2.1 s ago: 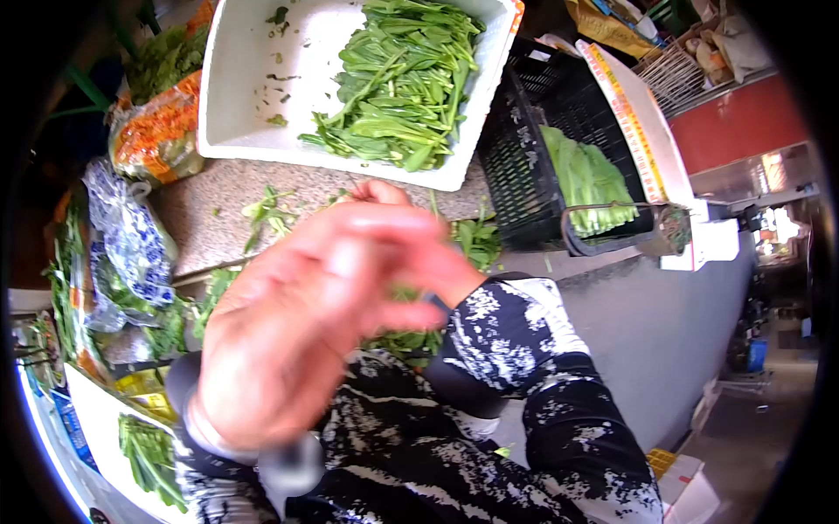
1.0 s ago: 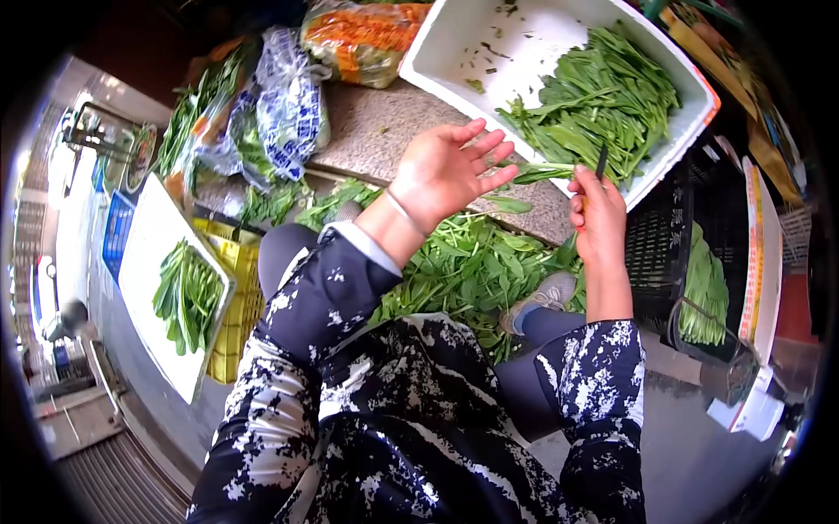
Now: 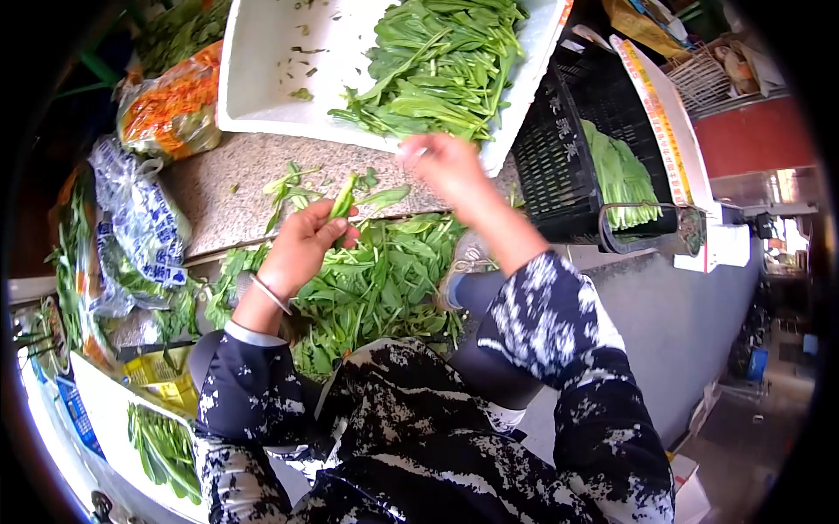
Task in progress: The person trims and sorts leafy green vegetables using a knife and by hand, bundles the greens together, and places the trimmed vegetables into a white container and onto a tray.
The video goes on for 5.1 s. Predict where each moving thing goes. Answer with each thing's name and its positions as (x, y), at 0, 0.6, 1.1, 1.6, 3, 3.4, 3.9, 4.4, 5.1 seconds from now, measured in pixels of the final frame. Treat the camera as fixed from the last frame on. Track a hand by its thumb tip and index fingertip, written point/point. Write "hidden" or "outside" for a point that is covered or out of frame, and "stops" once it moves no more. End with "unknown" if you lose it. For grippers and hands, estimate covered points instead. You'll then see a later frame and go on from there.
small knife with orange handle: (417, 153) (513, 89) (375, 157) (347, 179) (507, 114) (475, 122) (493, 96) (399, 159) (363, 202)
bunch of leafy green stalks: (343, 202) (306, 166) (350, 207) (304, 194) (315, 202) (320, 208) (287, 203) (338, 209) (316, 247)
leafy green stalk: hidden (469, 124) (367, 199) (326, 203) hidden hidden hidden hidden hidden
leafy green stalk: hidden hidden hidden hidden hidden (433, 118) (439, 89) (359, 195) (326, 233)
left hand: (345, 223)/(355, 218) (324, 189)/(328, 169) (349, 213)/(349, 165) (334, 191)/(328, 194) (331, 210)/(332, 212) (334, 207)/(331, 223) (326, 205)/(318, 211) (349, 218)/(339, 198) (327, 205)/(329, 206)
right hand: (401, 155)/(406, 151) (494, 88)/(502, 95) (362, 175)/(363, 188) (350, 179)/(341, 172) (488, 112)/(495, 112) (472, 129)/(476, 120) (476, 106)/(476, 109) (389, 180)/(399, 184) (372, 201)/(369, 210)

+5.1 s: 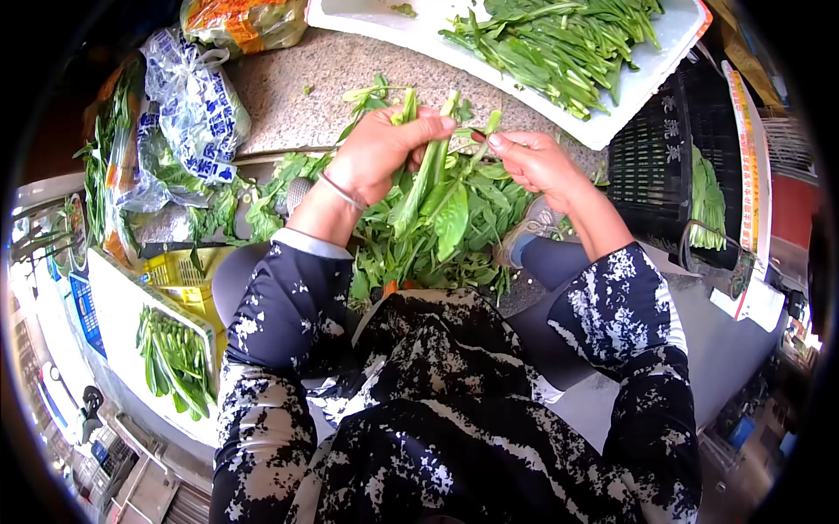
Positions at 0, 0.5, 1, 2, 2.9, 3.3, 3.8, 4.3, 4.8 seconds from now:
small knife with orange handle: (478, 134) (507, 116) (498, 122) (487, 128) (590, 112) (563, 93) (615, 76) (520, 87) (510, 96)
bunch of leafy green stalks: (422, 168) (441, 165) (443, 175) (432, 165) (407, 127) (411, 136) (403, 135) (418, 104) (436, 120)
leafy green stalk: hidden hidden hidden hidden hidden hidden (557, 75) (483, 86) (465, 113)
left hand: (450, 124)/(448, 126) (434, 104)/(441, 114) (480, 160)/(450, 141) (466, 147)/(460, 146) (444, 113)/(442, 113) (445, 112)/(449, 113) (437, 114)/(442, 114) (451, 142)/(513, 128) (461, 127)/(460, 93)
right hand: (493, 136)/(481, 143) (493, 128)/(491, 140) (476, 138)/(471, 137) (492, 132)/(486, 130) (586, 111)/(592, 109) (557, 96)/(563, 89) (597, 80)/(599, 85) (504, 94)/(506, 103) (496, 77)/(482, 97)

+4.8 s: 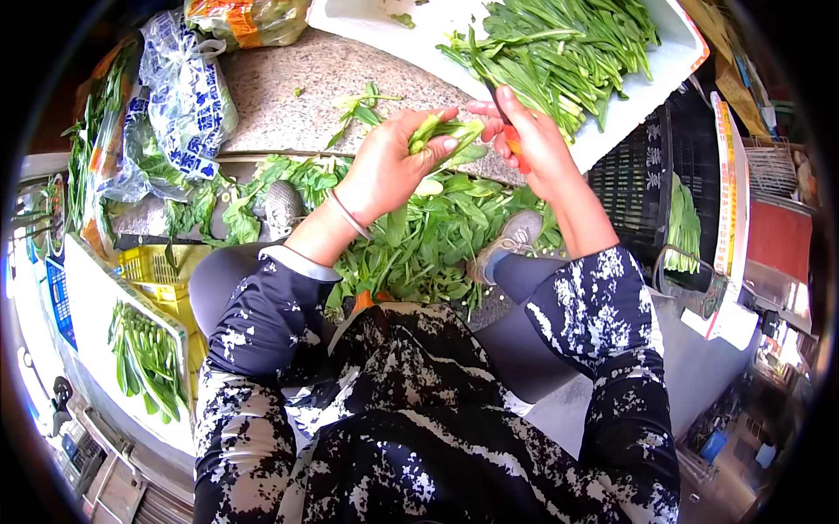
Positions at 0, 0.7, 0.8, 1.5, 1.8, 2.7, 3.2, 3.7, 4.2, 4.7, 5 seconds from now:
small knife with orange handle: (503, 118) (466, 147) (476, 137) (554, 112) (586, 105) (580, 96) (490, 128) (471, 143) (486, 132) (502, 121) (487, 128)
bunch of leafy green stalks: (430, 136) (404, 176) (411, 154) (421, 158) (426, 175) (439, 188) (426, 156) (433, 158) (422, 160) (428, 150) (433, 146)
leafy green stalk: (459, 132) (431, 178) hidden hidden hidden hidden hidden hidden hidden hidden hidden
leafy green stalk: hidden hidden hidden (528, 89) (531, 94) (489, 104) (449, 139) hidden hidden hidden hidden
left hand: (455, 146)/(456, 112) (446, 149)/(443, 146) (439, 157)/(434, 148) (446, 173)/(430, 164) (441, 191)/(429, 177) (431, 188)/(474, 156) (451, 164)/(449, 136) (437, 167)/(431, 144) (442, 165)/(438, 147) (428, 151)/(438, 126) (450, 157)/(439, 140)
right hand: (493, 98)/(476, 116) (468, 156)/(459, 161) (480, 141)/(480, 140) (561, 107)/(565, 106) (566, 108)/(568, 109) (554, 113)/(557, 97) (488, 133)/(476, 129) (479, 148)/(466, 135) (509, 96)/(516, 102) (470, 127)/(478, 126) (494, 133)/(482, 124)

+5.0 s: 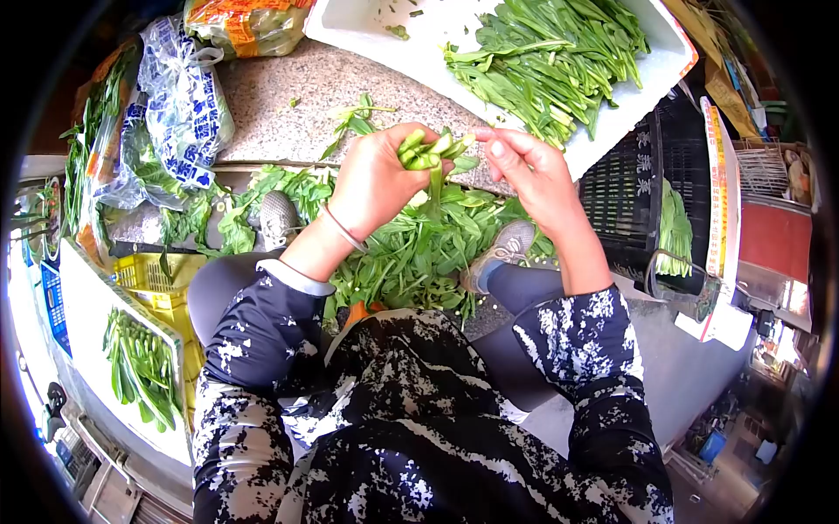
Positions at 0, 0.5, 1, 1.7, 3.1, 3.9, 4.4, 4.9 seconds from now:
small knife with orange handle: (480, 139) (480, 149) (486, 149) (488, 145) (564, 143) (626, 142) (511, 128) (494, 158)
bunch of leafy green stalks: (427, 157) (433, 161) (436, 161) (425, 207) (419, 164) (417, 162) (437, 165) (424, 194)
leafy green stalk: hidden hidden hidden hidden hidden (597, 86) (466, 160) (456, 167)
left hand: (444, 168)/(433, 151) (446, 175)/(438, 157) (438, 171)/(432, 151) (466, 174)/(464, 173) (433, 175)/(421, 160) (430, 175)/(427, 165) (451, 173)/(459, 145) (457, 182)/(457, 164)
right hand: (487, 144)/(474, 135) (489, 163)/(477, 143) (467, 165)/(475, 166) (471, 157)/(466, 170) (550, 148)/(562, 147) (629, 117)/(627, 121) (483, 151)/(486, 145) (500, 139)/(471, 157)

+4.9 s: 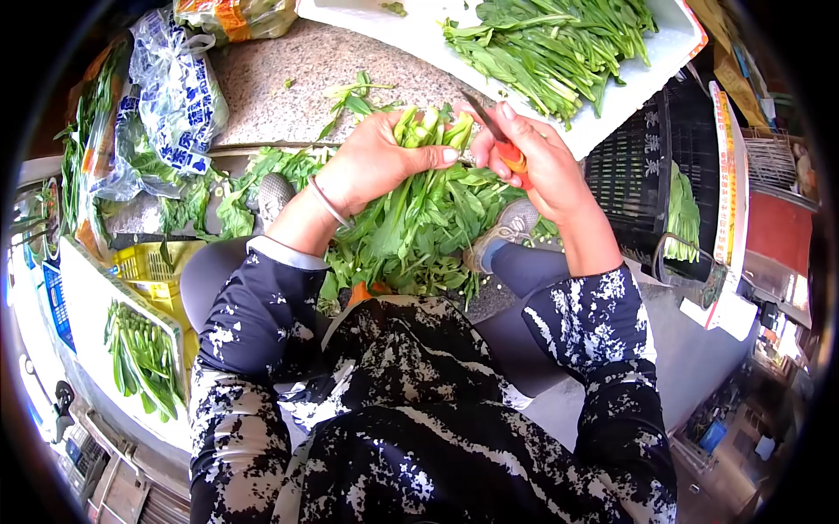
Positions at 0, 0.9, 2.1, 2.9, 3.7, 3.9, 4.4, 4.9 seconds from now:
small knife with orange handle: (494, 131) (487, 128) (486, 138) hidden hidden hidden (602, 79) (506, 122)
bunch of leafy green stalks: (419, 170) (418, 184) (408, 180) (398, 177) (396, 131) (399, 132) (406, 128) (441, 151)
leafy green stalk: hidden hidden hidden hidden hidden (511, 75) (529, 74) (472, 151)
left hand: (454, 157)/(455, 138) (454, 168)/(457, 154) (437, 131)/(444, 135) (431, 149)/(425, 141) (407, 140)/(401, 116) (417, 149)/(399, 139) (421, 146)/(400, 133) (469, 182)/(455, 152)
right hand: (500, 110)/(470, 131) (490, 130)/(467, 127) (468, 144)/(479, 133) (459, 113)/(454, 88) (549, 103)/(556, 105) (545, 106)/(550, 106) (587, 77)/(579, 87) (484, 134)/(482, 146)

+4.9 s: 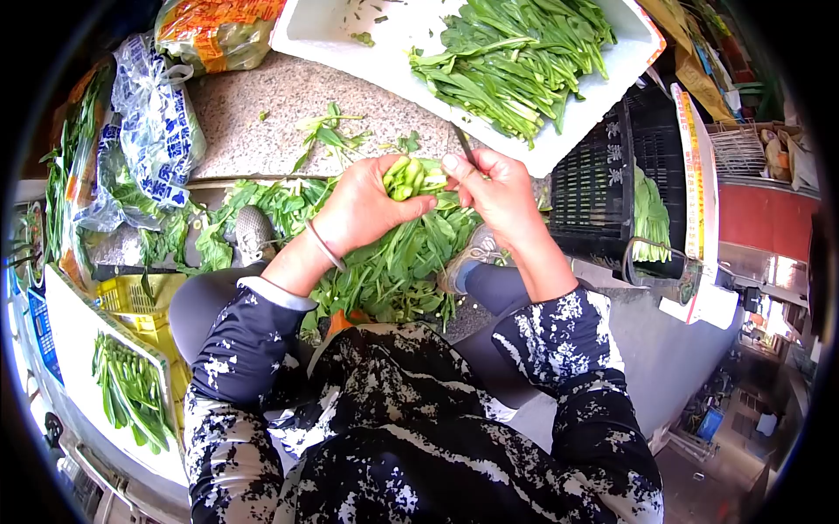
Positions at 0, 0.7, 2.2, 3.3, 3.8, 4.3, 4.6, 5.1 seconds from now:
small knife with orange handle: (467, 149) (449, 161) (526, 133) (447, 182) (434, 168) (464, 157) (452, 161) (470, 162)
bunch of leafy green stalks: (408, 181) (393, 204) (340, 158) (380, 187) (380, 195) (381, 209) (382, 213) (355, 184)
leafy green stalk: hidden hidden (442, 153) (414, 167) (416, 176) hidden hidden hidden
left hand: (435, 208)/(421, 181) (420, 192)/(421, 180) (374, 149)/(364, 138) (403, 186)/(398, 171) (401, 194)/(396, 178) (409, 197)/(403, 176) (412, 199)/(410, 177) (378, 198)/(351, 179)
right hand: (447, 163)/(446, 174) (460, 166)/(441, 161) (506, 146)/(509, 137) (444, 163)/(425, 159) (444, 173)/(426, 175) (434, 169)/(437, 168) (429, 178)/(429, 178) (452, 181)/(449, 179)

